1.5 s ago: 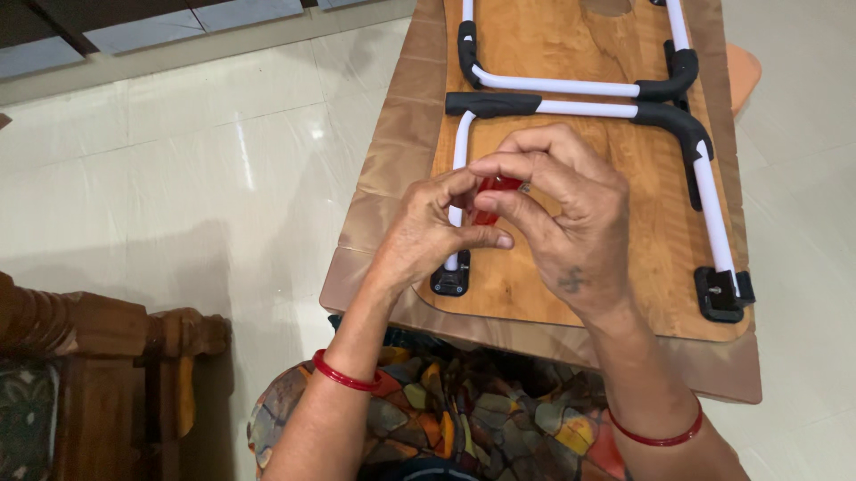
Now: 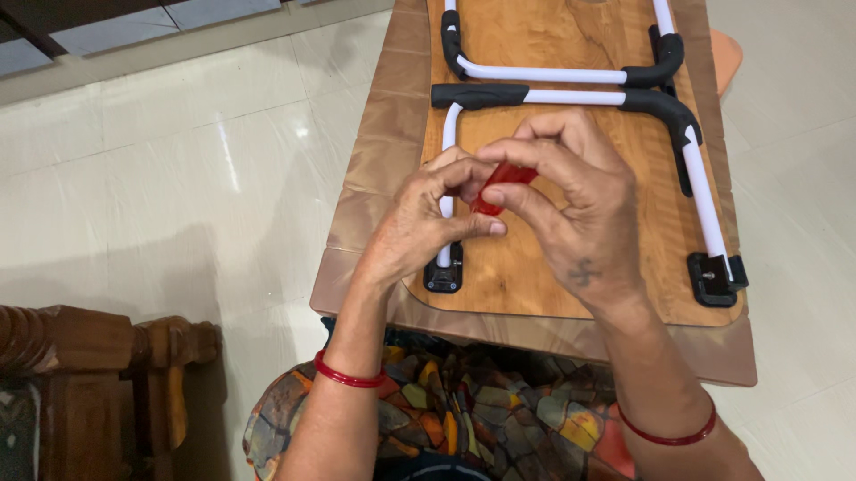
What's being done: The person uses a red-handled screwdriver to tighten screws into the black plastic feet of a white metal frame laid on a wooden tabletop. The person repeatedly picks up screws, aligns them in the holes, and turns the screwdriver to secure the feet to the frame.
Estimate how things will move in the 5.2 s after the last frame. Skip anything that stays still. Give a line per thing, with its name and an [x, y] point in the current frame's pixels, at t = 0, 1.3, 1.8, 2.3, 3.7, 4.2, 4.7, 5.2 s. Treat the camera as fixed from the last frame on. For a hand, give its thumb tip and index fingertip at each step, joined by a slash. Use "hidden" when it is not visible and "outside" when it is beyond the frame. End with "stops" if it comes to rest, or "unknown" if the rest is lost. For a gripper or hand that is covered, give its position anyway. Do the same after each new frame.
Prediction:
red-handled screwdriver: [495, 188] [497, 185] [515, 172] [515, 170] [560, 193] [557, 211] stops
left hand: [504, 232]/[495, 191] [483, 219]/[498, 182] [477, 219]/[480, 213] [479, 220]/[482, 216] [448, 217]/[439, 191] [451, 212]/[436, 205] stops
right hand: [485, 188]/[485, 150] [491, 175]/[497, 113] [500, 171]/[528, 118] [508, 155]/[537, 104] [568, 170]/[566, 172] [570, 187]/[572, 189] [573, 184]/[574, 187] [565, 192]/[578, 183]

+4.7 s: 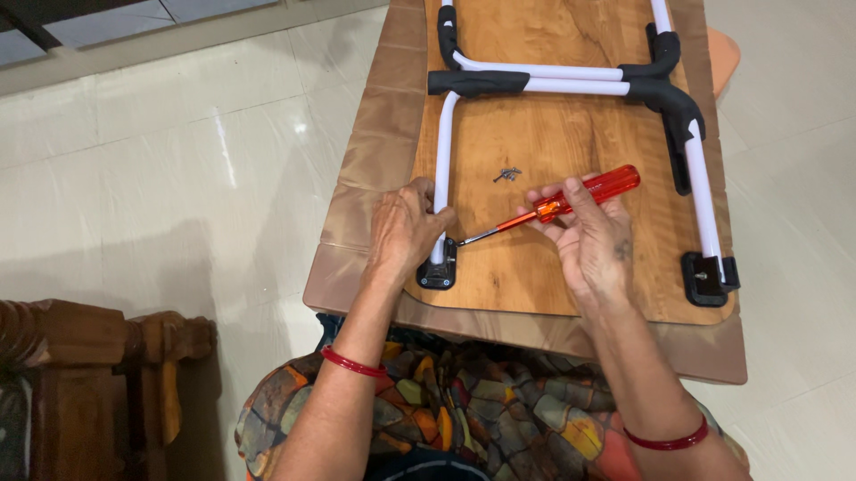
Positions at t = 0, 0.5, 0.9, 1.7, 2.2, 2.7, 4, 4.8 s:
red-handled screwdriver: [559, 204] [557, 203] [562, 234] [568, 233] [564, 233] [566, 238] [569, 239] [510, 241]
left hand: [448, 210]/[433, 200] [449, 210]/[433, 199] [453, 213]/[435, 198] [444, 197]/[429, 190] [445, 206]/[429, 192] [445, 205]/[430, 194] [436, 215]/[438, 203] [421, 241]/[433, 219]
right hand: [571, 182]/[572, 185] [563, 190]/[576, 181] [552, 249]/[579, 219] [559, 244]/[586, 219] [553, 241]/[576, 218] [565, 241]/[584, 224] [559, 246]/[599, 207] [486, 258]/[547, 197]

